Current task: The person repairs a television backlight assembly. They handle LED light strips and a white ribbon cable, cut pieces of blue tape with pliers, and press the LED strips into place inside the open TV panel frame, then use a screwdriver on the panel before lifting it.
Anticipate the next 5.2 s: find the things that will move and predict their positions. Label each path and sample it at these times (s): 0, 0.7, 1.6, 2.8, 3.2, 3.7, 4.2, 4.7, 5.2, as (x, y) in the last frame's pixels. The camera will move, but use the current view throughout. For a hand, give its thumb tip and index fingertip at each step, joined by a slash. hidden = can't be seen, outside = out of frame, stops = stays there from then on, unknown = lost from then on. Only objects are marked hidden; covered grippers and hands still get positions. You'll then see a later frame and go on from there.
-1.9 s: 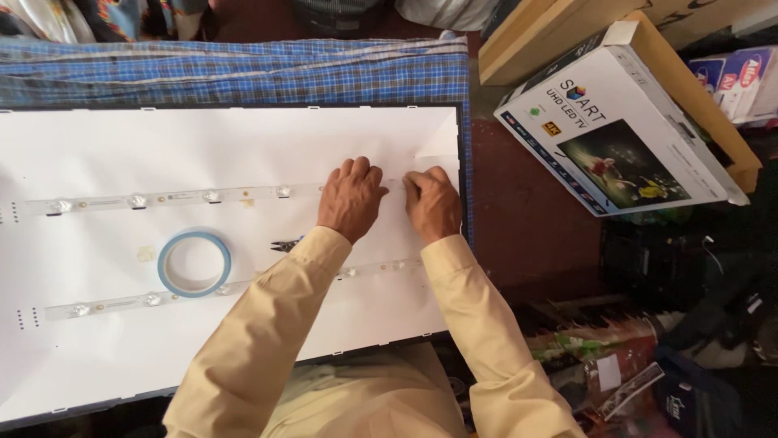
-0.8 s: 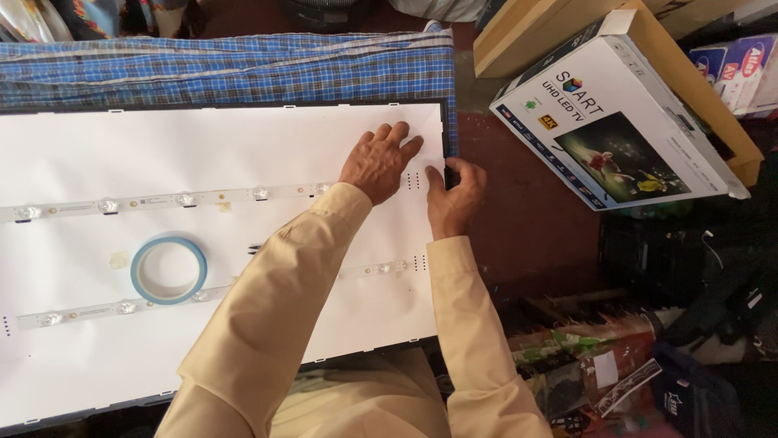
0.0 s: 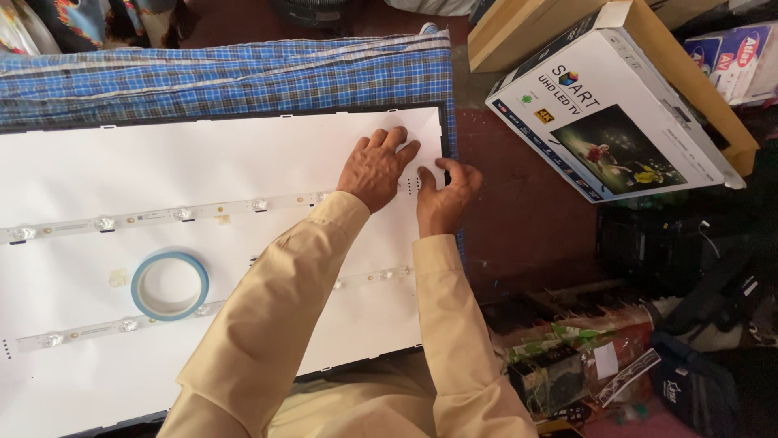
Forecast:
blue tape roll: (169, 285) (169, 285) (169, 285) (169, 285) (169, 285) (169, 285) (169, 285) (174, 278) outside
blue-handled cutting pliers: (254, 260) (254, 260) (254, 260) (254, 260) (254, 260) (254, 260) (254, 260) (269, 272) (182, 380)
left hand: (389, 171)/(414, 144) (397, 176)/(409, 161) (329, 224)/(322, 180) (381, 225)/(373, 189) (372, 223)/(372, 189) (379, 221)/(376, 182) (215, 304)/(194, 289) (205, 302)/(204, 297) outside
right hand: (421, 170)/(439, 161) (442, 174)/(456, 165) (430, 206)/(451, 168) (392, 185)/(406, 182) (399, 180)/(407, 180) (439, 185)/(442, 180) (320, 275)/(318, 246) (298, 267)/(294, 236) (237, 359)/(212, 341)

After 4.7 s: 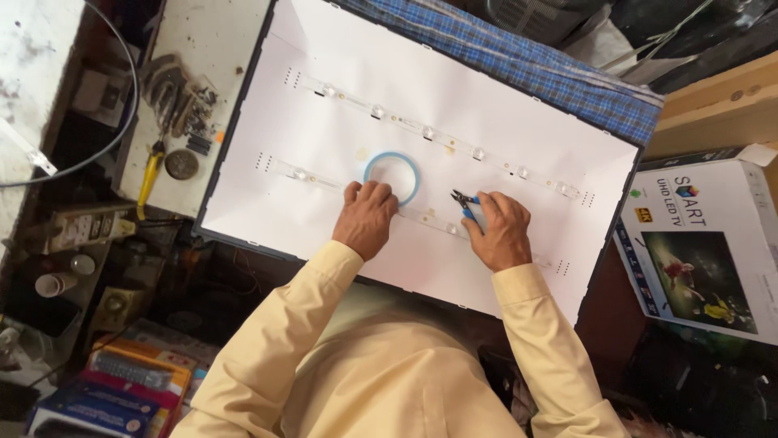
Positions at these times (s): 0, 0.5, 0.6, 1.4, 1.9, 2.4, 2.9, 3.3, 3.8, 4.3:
blue tape roll: (391, 179) (298, 256) (248, 291) outside outside stops
blue-handled cutting pliers: (470, 208) (438, 241) (379, 301) (11, 330) outside stops
left hand: (392, 210)/(393, 206) (301, 279)/(293, 272) (267, 313)/(259, 307) outside (25, 370)/(3, 376) (281, 341)/(282, 332) (349, 338)/(350, 332) (520, 217)/(539, 199) (538, 210)/(551, 192) (542, 212)/(553, 194)
right hand: (468, 221)/(481, 194) (449, 253)/(429, 233) (392, 310)/(374, 296) (37, 336)/outside (100, 380)/(94, 368) (425, 355)/(432, 355) (542, 279)/(540, 280) (575, 203)/(579, 192) (570, 203)/(573, 195) (568, 200)/(573, 207)

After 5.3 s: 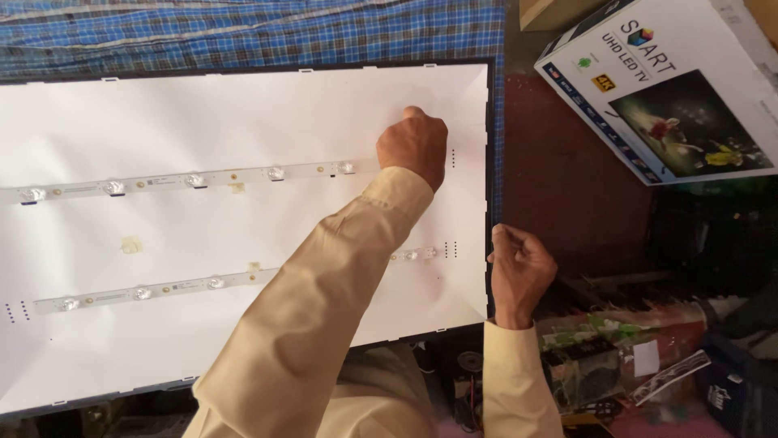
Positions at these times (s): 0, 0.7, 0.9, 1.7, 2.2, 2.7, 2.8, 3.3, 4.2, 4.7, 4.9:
yellow-handled soldering iron: outside outside outside outside outside outside outside outside outside (329, 270) (273, 225)
left hand: (422, 149)/(423, 142) (340, 218)/(318, 194) (352, 362)/(334, 321) (137, 434)/(114, 437) outside outside (62, 401)/(64, 397) (166, 432)/(167, 433) outside (155, 375)/(150, 368) (189, 333)/(183, 322)
right hand: (498, 228)/(498, 227) (557, 316)/(559, 300) (432, 318)/(412, 302) outside/(181, 437) outside outside outside outside outside (351, 258)/(355, 258) (290, 215)/(300, 213)

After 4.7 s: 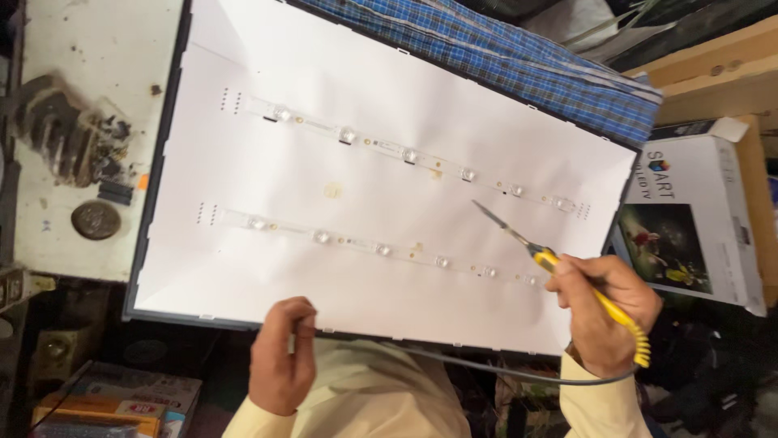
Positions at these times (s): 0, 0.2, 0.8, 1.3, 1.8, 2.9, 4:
yellow-handled soldering iron: (562, 270) (533, 223) (523, 195) (513, 181) (535, 189) (325, 315) (47, 200)
left hand: (308, 318)/(308, 311) (361, 288)/(365, 276) (403, 221)/(413, 207) (404, 219)/(413, 208) (406, 218)/(414, 207) (304, 355)/(307, 351) (68, 238)/(59, 215)
right hand: (565, 266)/(564, 267) (529, 218)/(530, 218) (508, 187)/(510, 188) (497, 179)/(500, 182) (521, 177)/(521, 186) (331, 339)/(326, 310) (244, 370)/(219, 328)

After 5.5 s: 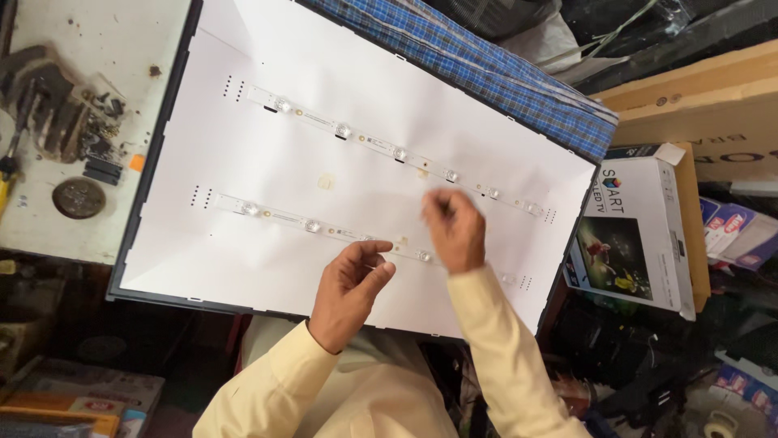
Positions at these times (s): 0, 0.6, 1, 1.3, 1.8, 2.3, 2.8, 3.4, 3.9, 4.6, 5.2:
left hand: (387, 268)/(391, 255) (360, 262)/(363, 253) (351, 265)/(353, 258) (341, 269)/(344, 260) (329, 271)/(332, 262) (316, 276)/(319, 264) (252, 301)/(258, 287) (160, 321)/(159, 312) (130, 370)/(122, 365) (146, 305)/(112, 296) (177, 291)/(145, 289)
right hand: (426, 202)/(426, 202) (432, 165)/(431, 162) (432, 171)/(430, 162) (436, 178)/(427, 163) (438, 170)/(432, 162) (437, 160)/(439, 157) (449, 145)/(453, 141) (253, 168)/(250, 163) (73, 185)/(68, 176) (379, 308)/(374, 298) (383, 280)/(397, 249)

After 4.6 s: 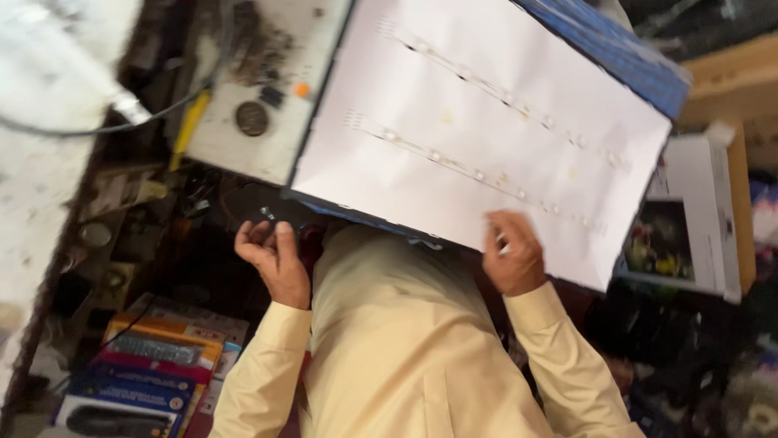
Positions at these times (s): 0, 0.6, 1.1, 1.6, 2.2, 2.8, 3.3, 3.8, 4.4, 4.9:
left hand: (282, 227)/(250, 220) (310, 215)/(282, 212) (374, 221)/(368, 222) (378, 219)/(379, 221) (268, 153)/(244, 148) (363, 68)/(359, 39) (483, 53)/(499, 6) (498, 70)/(508, 18) (519, 104)/(533, 40) (532, 106)/(540, 40)
right hand: (492, 230)/(489, 221) (480, 218)/(493, 190) (482, 210)/(488, 187) (499, 188)/(507, 173) (615, 228)/(615, 230) (595, 164)/(601, 155) (510, 55)/(518, 23) (611, 118)/(617, 107) (569, 316)/(563, 323) (561, 311)/(556, 314)

